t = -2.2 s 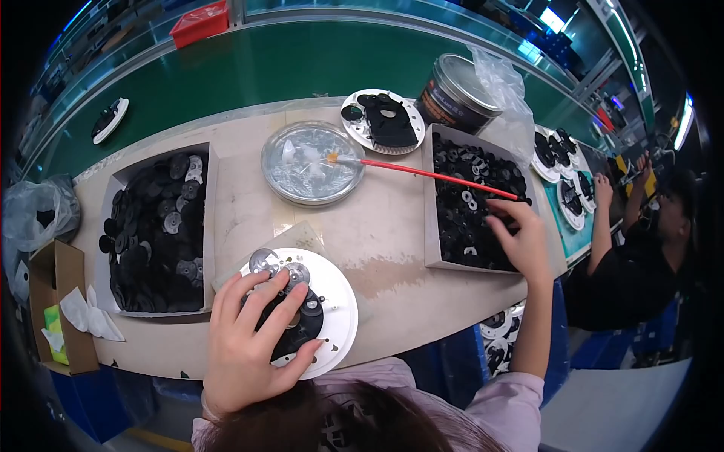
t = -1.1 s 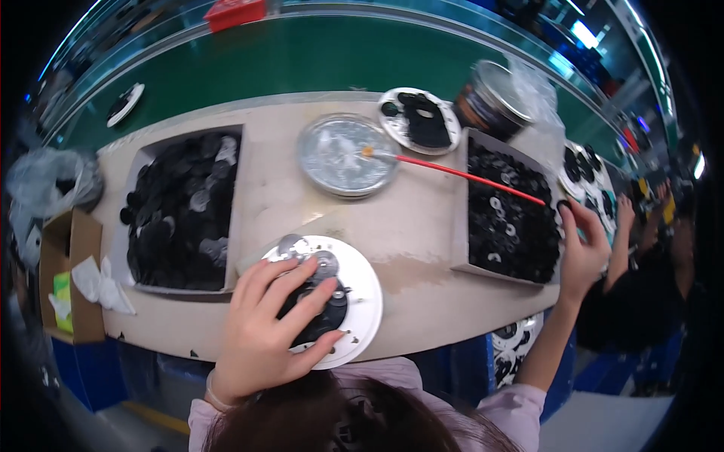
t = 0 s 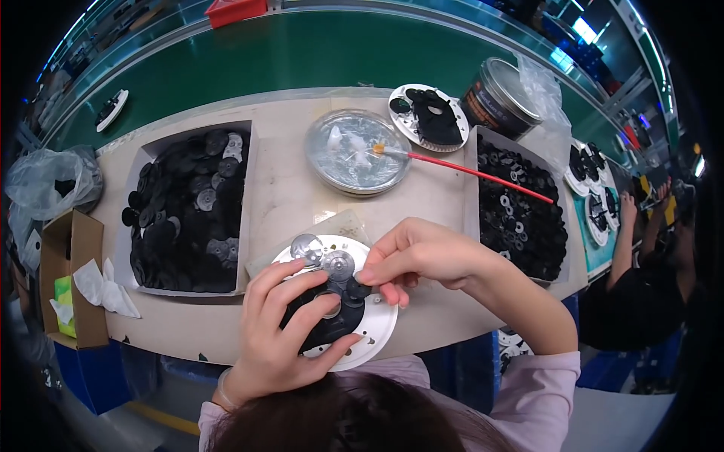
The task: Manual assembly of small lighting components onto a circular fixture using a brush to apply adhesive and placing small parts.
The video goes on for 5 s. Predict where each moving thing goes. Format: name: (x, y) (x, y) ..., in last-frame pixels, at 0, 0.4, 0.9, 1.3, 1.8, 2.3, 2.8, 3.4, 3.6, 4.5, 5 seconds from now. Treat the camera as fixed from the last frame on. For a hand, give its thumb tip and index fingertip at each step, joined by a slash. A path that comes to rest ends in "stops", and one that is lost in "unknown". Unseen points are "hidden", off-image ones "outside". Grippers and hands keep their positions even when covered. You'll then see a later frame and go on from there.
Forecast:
red-handled brush: (465, 169) (465, 169) (465, 169) (465, 169) (465, 169) (499, 160) (510, 166) (457, 152) (452, 157) stops
small black gear: hidden hidden hidden hidden hidden hidden hidden hidden hidden (487, 224) (368, 265)
right hand: (359, 277)/(370, 290) (366, 280)/(372, 290) (361, 279)/(369, 290) (358, 282)/(381, 277) (445, 174)/(434, 176) (470, 143)/(461, 126) (492, 160)/(492, 148) (554, 166)/(534, 164) (513, 207)/(516, 188) (486, 211)/(485, 219) (376, 266)/(382, 266)

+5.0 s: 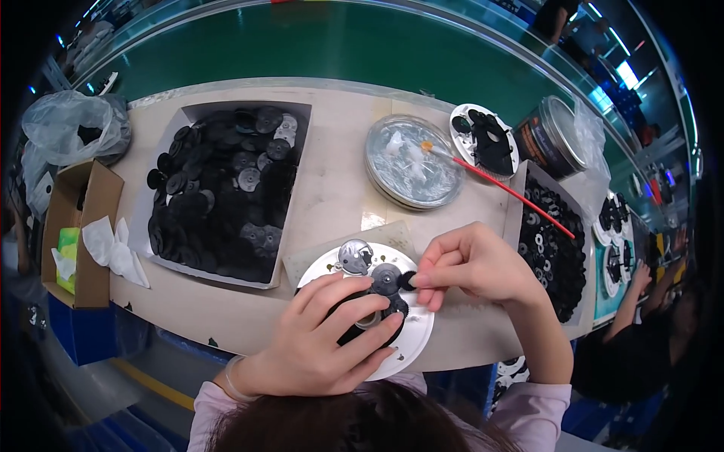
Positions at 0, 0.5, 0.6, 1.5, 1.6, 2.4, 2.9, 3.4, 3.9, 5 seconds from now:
red-handled brush: (502, 186) (502, 186) (502, 186) (502, 186) (502, 186) (510, 201) (554, 207) (524, 242) (546, 213) (515, 343)
small black gear: (408, 280) (398, 289) (397, 289) hidden hidden hidden hidden hidden hidden hidden
right hand: (417, 282)/(421, 282) (400, 290)/(429, 276) (398, 289)/(436, 266) (577, 243)/(568, 243) (574, 244)/(562, 240) (495, 191)/(493, 179) (554, 208)/(555, 200) (504, 227)/(501, 220) (575, 217)/(564, 212) (554, 343)/(548, 347)

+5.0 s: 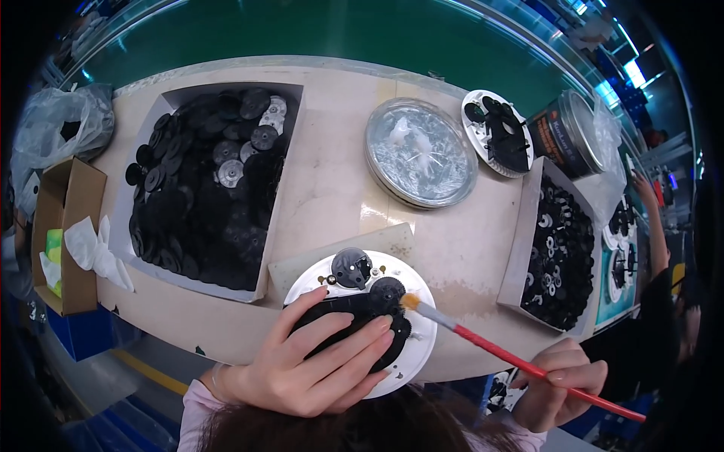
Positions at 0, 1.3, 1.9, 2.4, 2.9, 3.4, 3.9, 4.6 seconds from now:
red-handled brush: (523, 364) (538, 369) (546, 366) (547, 186) (522, 217) stops
white disc fixture with black housing: (361, 324) (363, 325) (362, 321) (359, 325) (287, 190) (307, 17) (181, 25) (181, 25)
white disc fixture with black housing: hidden hidden hidden hidden hidden hidden (522, 353) (385, 323)
left hand: (376, 369)/(382, 336) (375, 368)/(384, 336) (375, 366)/(388, 336) (368, 371)/(360, 312) (286, 231)/(278, 134) (300, 17)/outside (324, 31)/outside (393, 379)/(415, 312)
right hand: (567, 377)/(558, 374) (576, 372)/(571, 369) (580, 373)/(577, 367) (611, 198)/(575, 172) (611, 283)/(596, 271) (497, 355)/(510, 358) (510, 353)/(522, 353) (443, 291)/(441, 263)

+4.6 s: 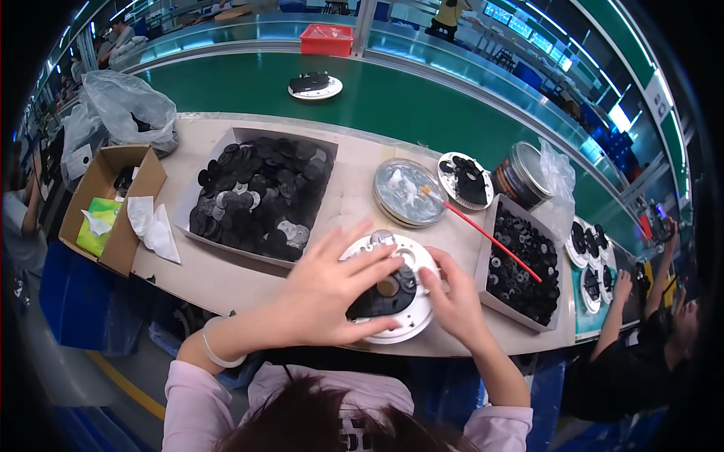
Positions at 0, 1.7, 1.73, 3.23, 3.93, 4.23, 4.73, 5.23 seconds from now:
white disc fixture with black housing: (385, 289) (371, 292) stops
small black gear: hidden hidden hidden hidden hidden (546, 250) (440, 282) (400, 286)
left hand: (392, 319)/(404, 256) (389, 322)/(400, 276) (388, 323)/(399, 277) (380, 324)/(394, 273) (367, 323)/(391, 277) (364, 322)/(386, 276) (373, 326)/(382, 277) (372, 325)/(384, 285)
right hand: (424, 277)/(422, 261) (383, 203)/(369, 187) (356, 195)/(343, 183) (390, 262)/(406, 272) (546, 257)/(548, 247) (544, 251)/(548, 249) (451, 275)/(450, 279) (404, 280)/(406, 293)

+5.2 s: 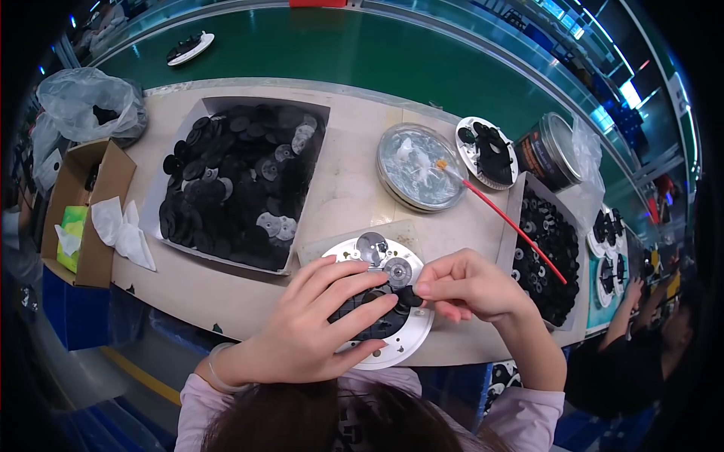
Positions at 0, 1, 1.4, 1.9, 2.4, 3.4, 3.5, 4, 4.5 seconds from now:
red-handled brush: (507, 218) (507, 218) (507, 218) (507, 218) (507, 218) (507, 218) (507, 218) (507, 218) (552, 200)
small black gear: hidden hidden hidden (546, 225) (560, 223) (398, 289) hidden hidden hidden
left hand: (376, 344)/(391, 303) (367, 340)/(406, 311) (381, 342)/(400, 312) (380, 338)/(397, 311) (383, 340)/(399, 312) (384, 340)/(398, 301) stops
right hand: (416, 290)/(418, 304) (547, 219)/(548, 229) (540, 238)/(543, 228) (546, 228)/(545, 224) (561, 221)/(563, 223) (397, 275)/(425, 273) (426, 254)/(439, 256) (517, 220)/(495, 210) (527, 188)/(526, 172)

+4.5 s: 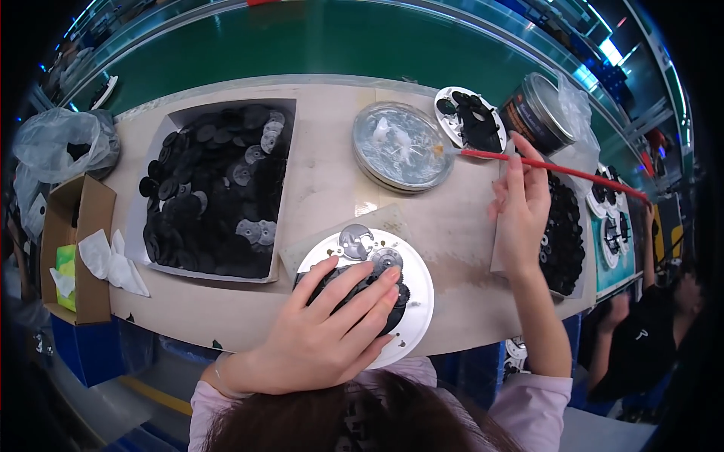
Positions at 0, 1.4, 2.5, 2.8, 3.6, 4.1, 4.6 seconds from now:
red-handled brush: (545, 165) (520, 200) (535, 324) (521, 328) (529, 343) (540, 323) (502, 145)
left hand: (378, 334)/(391, 297) (387, 339)/(393, 305) (381, 335)/(383, 299) (381, 337)/(386, 302) (382, 337)/(384, 301) (380, 338)/(385, 302) (371, 338)/(347, 264)
right hand: (517, 155)/(514, 138) (502, 193)/(505, 185) (578, 325)/(574, 321) (542, 340)/(551, 330) (558, 343)/(560, 341) (586, 309)/(578, 314) (566, 142)/(532, 134)

